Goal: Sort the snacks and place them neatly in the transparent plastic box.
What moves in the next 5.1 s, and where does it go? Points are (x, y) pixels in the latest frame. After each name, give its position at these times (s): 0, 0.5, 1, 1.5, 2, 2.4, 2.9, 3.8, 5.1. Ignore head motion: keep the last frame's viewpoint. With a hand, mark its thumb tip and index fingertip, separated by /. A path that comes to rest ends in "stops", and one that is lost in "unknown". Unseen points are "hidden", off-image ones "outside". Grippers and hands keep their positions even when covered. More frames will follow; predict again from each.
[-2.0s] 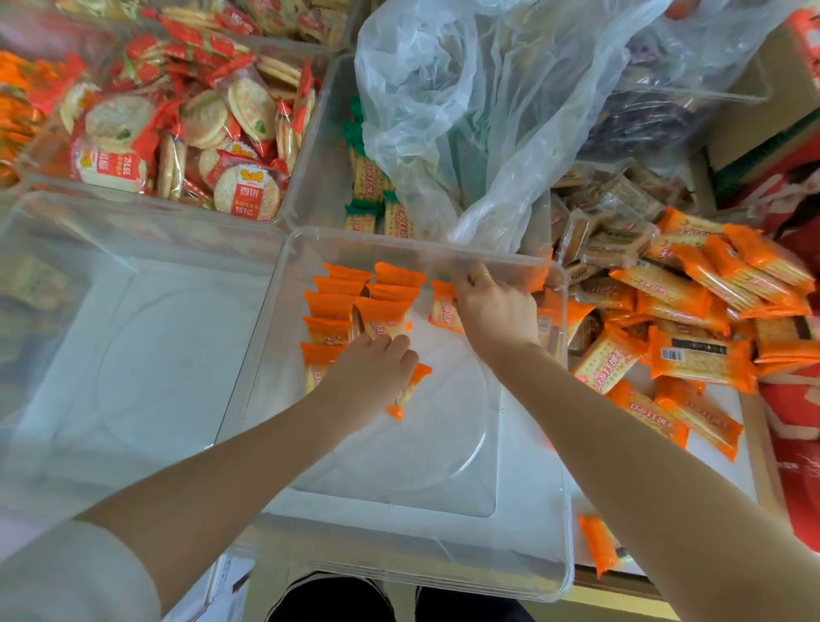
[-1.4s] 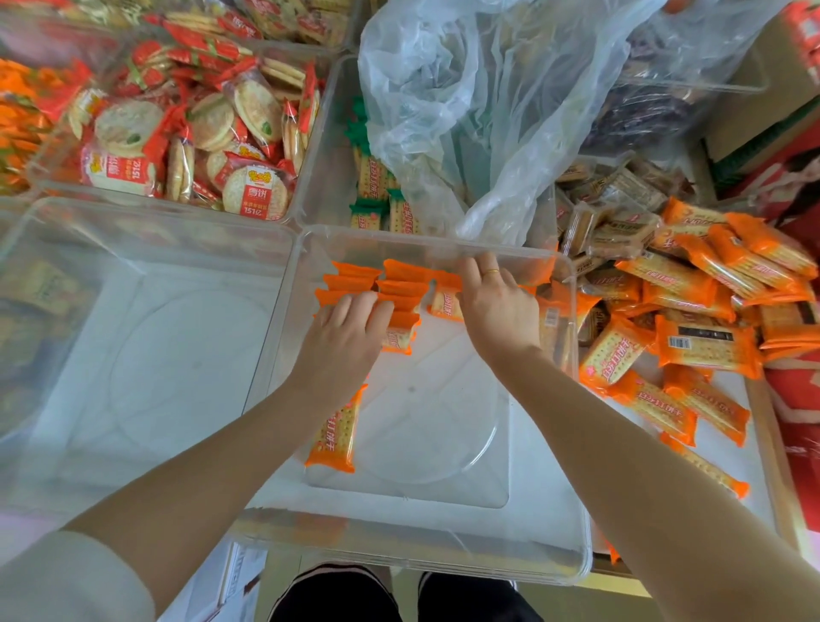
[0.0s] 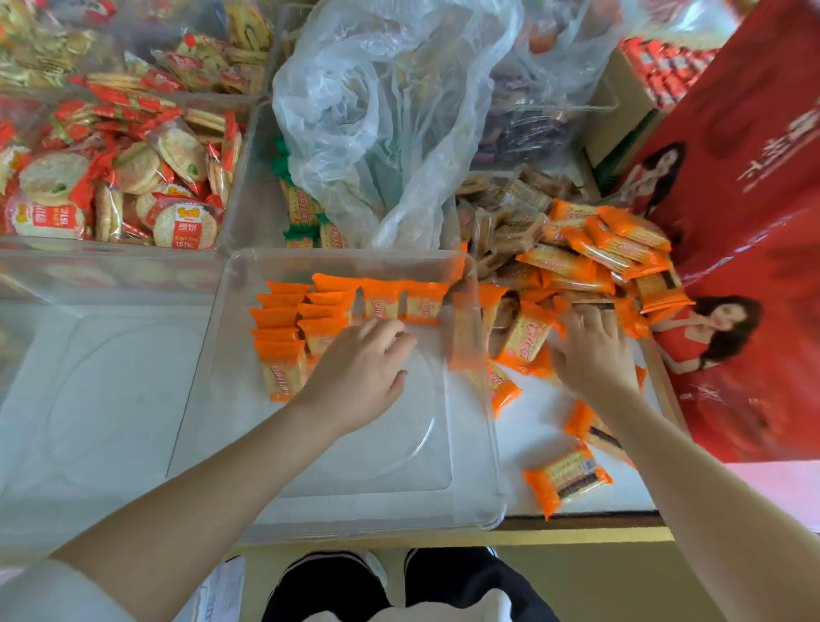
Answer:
orange cracker packet: (592, 312) (631, 284) (671, 290) (460, 280) (420, 318) (424, 312) (431, 309) (431, 309) hidden
orange cracker packet: (527, 337) (537, 312) (559, 308) (390, 322) (379, 314) (380, 326) (379, 318) (379, 318) hidden
orange cracker packet: (548, 365) (548, 365) (548, 365) (548, 365) (548, 365) (548, 365) (564, 380) (697, 318) (425, 322)
orange cracker packet: (500, 387) (500, 387) (500, 387) (500, 387) (500, 387) (500, 387) (500, 387) (563, 379) (381, 333)
left hand: (391, 374)/(398, 349) (562, 336)/(542, 312) (603, 326)/(549, 296) (407, 329)/(388, 286) (355, 317)/(363, 312) (361, 327)/(364, 313) (467, 342)/(465, 336) (574, 399)/(552, 365) (368, 338)/(369, 319)
right hand: (559, 349)/(566, 317) (640, 275)/(636, 258) (674, 280)/(669, 235) (453, 275)/(451, 246) (458, 332)/(448, 310) (452, 284)/(444, 279) (556, 398)/(550, 358) (689, 278)/(644, 274) (428, 301)/(433, 280)

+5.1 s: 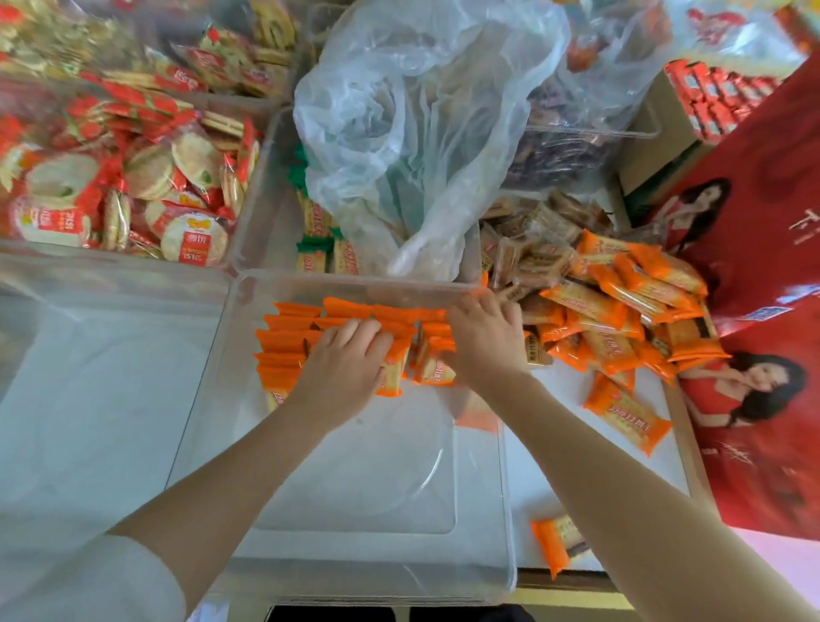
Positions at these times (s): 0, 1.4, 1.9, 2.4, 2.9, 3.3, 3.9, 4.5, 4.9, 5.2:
orange cracker packet: (438, 362) (503, 388) hidden hidden hidden hidden hidden hidden hidden hidden
orange cracker packet: (391, 368) (458, 401) hidden hidden hidden hidden hidden hidden hidden hidden
orange cracker packet: hidden (680, 418) (556, 350) (445, 368) (437, 376) hidden hidden hidden hidden hidden
orange cracker packet: (561, 541) (643, 498) (481, 425) (378, 375) (388, 386) (410, 373) hidden hidden hidden hidden
orange cracker packet: hidden hidden hidden hidden (663, 275) (662, 263) (740, 263) (789, 301) (534, 331) (442, 373)
orange cracker packet: hidden hidden hidden hidden (586, 303) (586, 303) (630, 286) (637, 306) (413, 393) (336, 462)
left hand: (377, 369)/(378, 349) (637, 518)/(622, 466) (496, 427)/(455, 386) (367, 391)/(373, 381) (379, 384)/(392, 367) (536, 360)/(536, 345) (644, 291)/(620, 258) (663, 317)/(640, 271) (395, 381)/(401, 332) (344, 421)/(362, 398)
right hand: (442, 334)/(449, 311) (696, 370)/(658, 367) (592, 311)/(532, 275) (422, 366)/(444, 331) (439, 369)/(456, 344) (622, 290)/(665, 255) (681, 275)/(703, 273) (770, 256)/(702, 279) (507, 319)/(502, 311) (438, 362)/(438, 330)

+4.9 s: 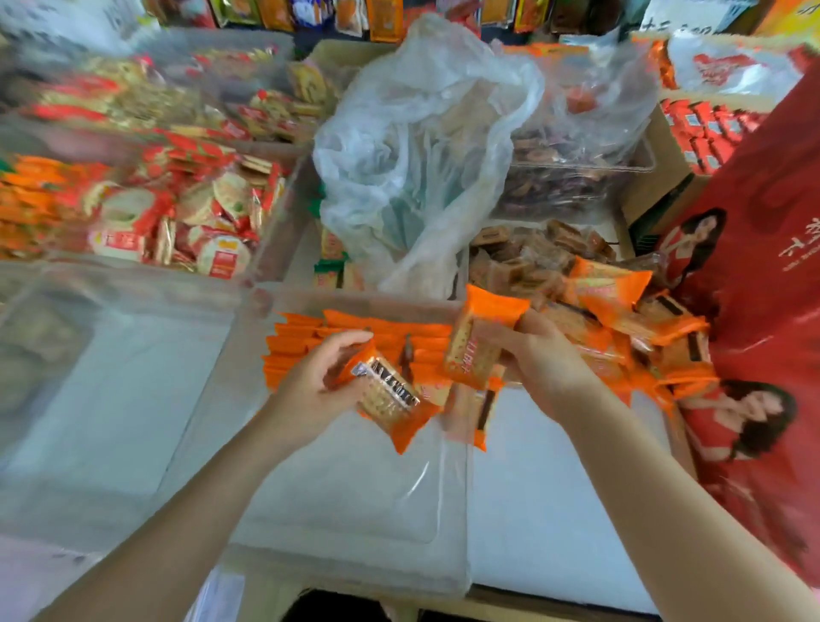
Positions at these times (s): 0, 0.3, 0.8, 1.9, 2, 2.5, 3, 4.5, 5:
orange cracker packet: (483, 336) (409, 374) (417, 397) (432, 403) (432, 403) (432, 403) hidden hidden hidden
orange cracker packet: (388, 395) (320, 457) (386, 414) (391, 407) (391, 407) (391, 407) hidden hidden hidden
orange cracker packet: (621, 440) (621, 440) (621, 440) (605, 463) (608, 458) (639, 409) (478, 364) hidden hidden
orange cracker packet: hidden hidden hidden (495, 358) (492, 358) (489, 374) (364, 388) (384, 422) (384, 422)
orange cracker packet: hidden hidden hidden (627, 323) (627, 323) (627, 323) (627, 323) (612, 314) (642, 321)
left hand: (369, 381)/(374, 335) (327, 418)/(346, 399) (369, 406)/(380, 388) (512, 405)/(512, 383) (496, 403)/(503, 371) (513, 414)/(522, 402) (369, 367)/(366, 338) (498, 373)/(502, 363) (555, 338)/(563, 330)
right hand: (471, 328)/(467, 321) (413, 368)/(417, 339) (456, 426)/(449, 393) (615, 487)/(616, 448) (615, 487)/(614, 447) (623, 402)/(627, 377) (471, 350)/(477, 338) (576, 336)/(598, 304) (596, 367)/(600, 355)

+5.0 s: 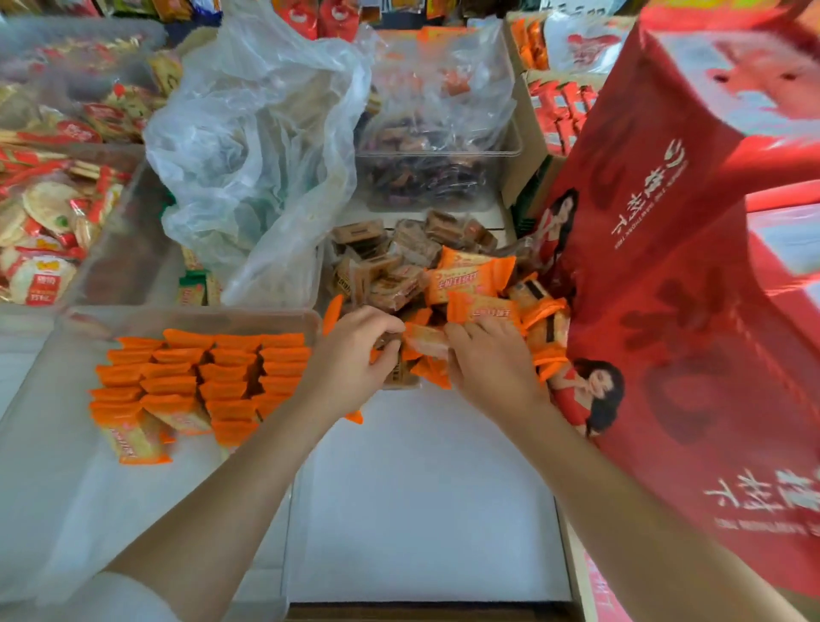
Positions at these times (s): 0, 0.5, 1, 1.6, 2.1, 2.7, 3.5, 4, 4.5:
orange cracker packet: (484, 312) (559, 360) (407, 316) (243, 437) (229, 444) (240, 439) hidden hidden hidden
orange cracker packet: (427, 341) (485, 312) (317, 344) (158, 444) (188, 435) (185, 434) (180, 432) hidden hidden
orange cracker packet: hidden hidden hidden hidden hidden hidden (542, 335) (377, 331) (170, 437)
orange cracker packet: hidden hidden hidden (449, 348) (449, 348) (449, 348) (466, 345) (320, 376) (71, 499)
left hand: (394, 338)/(403, 329) (480, 325)/(480, 281) (320, 359)/(303, 308) (154, 461)/(178, 410) (166, 435)/(178, 420) (240, 399)/(260, 397) (469, 371)/(446, 329) (311, 396)/(304, 351) (61, 497)/(76, 462)
right hand: (449, 362)/(452, 349) (572, 369)/(574, 360) (425, 323)/(442, 310) (275, 427)/(269, 415) (278, 427)/(272, 416) (391, 394)/(372, 381) (540, 337)/(527, 347) (402, 332)/(397, 329) (185, 424)/(192, 381)

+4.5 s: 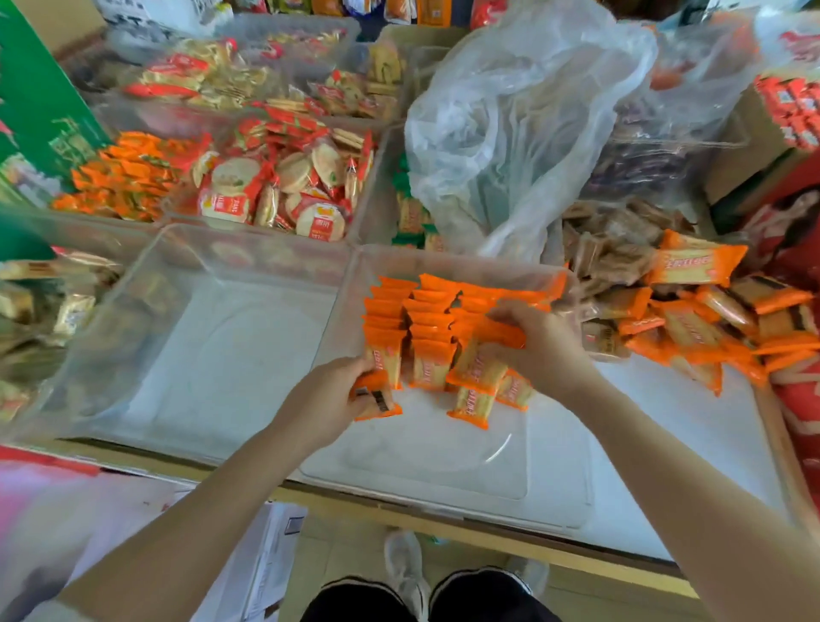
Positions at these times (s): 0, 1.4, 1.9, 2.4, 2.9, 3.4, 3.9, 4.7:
orange cracker packet: (487, 353) (510, 388) (525, 394) hidden hidden hidden hidden hidden
orange cracker packet: (375, 395) (442, 394) hidden hidden hidden hidden hidden hidden
orange cracker packet: hidden hidden hidden (690, 331) (764, 355) (710, 315) (485, 390) (431, 395)
orange cracker packet: hidden (617, 301) (617, 301) (640, 303) (626, 307) (598, 303) (379, 379) (378, 390)
left hand: (377, 391)/(382, 366) (453, 405)/(420, 393) (511, 383)/(490, 393) (659, 319)/(649, 298) (636, 310)/(624, 299) (572, 283)/(585, 272) (389, 380)/(381, 387) (381, 368)/(394, 364)
right hand: (484, 346)/(486, 313) (546, 417)/(533, 392) (636, 337)/(645, 321) (710, 351)/(709, 326) (779, 344)/(787, 344) (731, 281)/(728, 287) (466, 367)/(486, 361) (430, 391)/(432, 356)

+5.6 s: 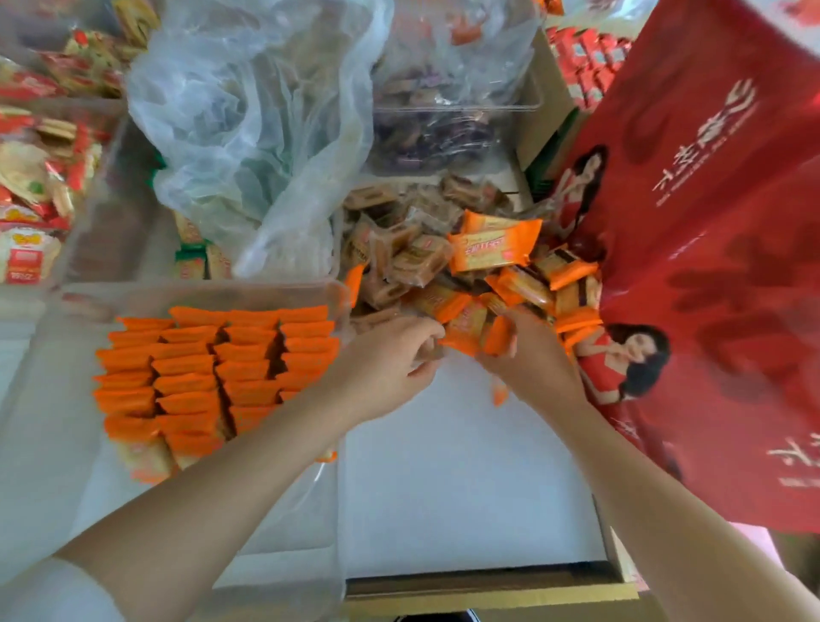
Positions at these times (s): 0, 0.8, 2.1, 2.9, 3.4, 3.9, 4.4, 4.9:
orange cracker packet: (464, 326) (274, 428) (159, 485) (147, 498) (149, 519) (145, 466) (118, 451) (118, 451)
orange cracker packet: (500, 353) (482, 323) (133, 576) (173, 518) (199, 492) (181, 487) (166, 510) hidden
left hand: (439, 358)/(441, 336) (290, 440)/(273, 407) (120, 477)/(133, 440) (89, 484)/(110, 457) (125, 495)/(151, 438) (86, 485)/(100, 461) (230, 447)/(238, 402) (444, 330)/(443, 302)
right hand: (478, 342)/(491, 318) (478, 340)/(474, 320) (174, 535)/(130, 521) (182, 505)/(211, 505) (198, 491)/(234, 454) (194, 479)/(238, 437) (334, 363)/(346, 359) (530, 304)/(530, 285)

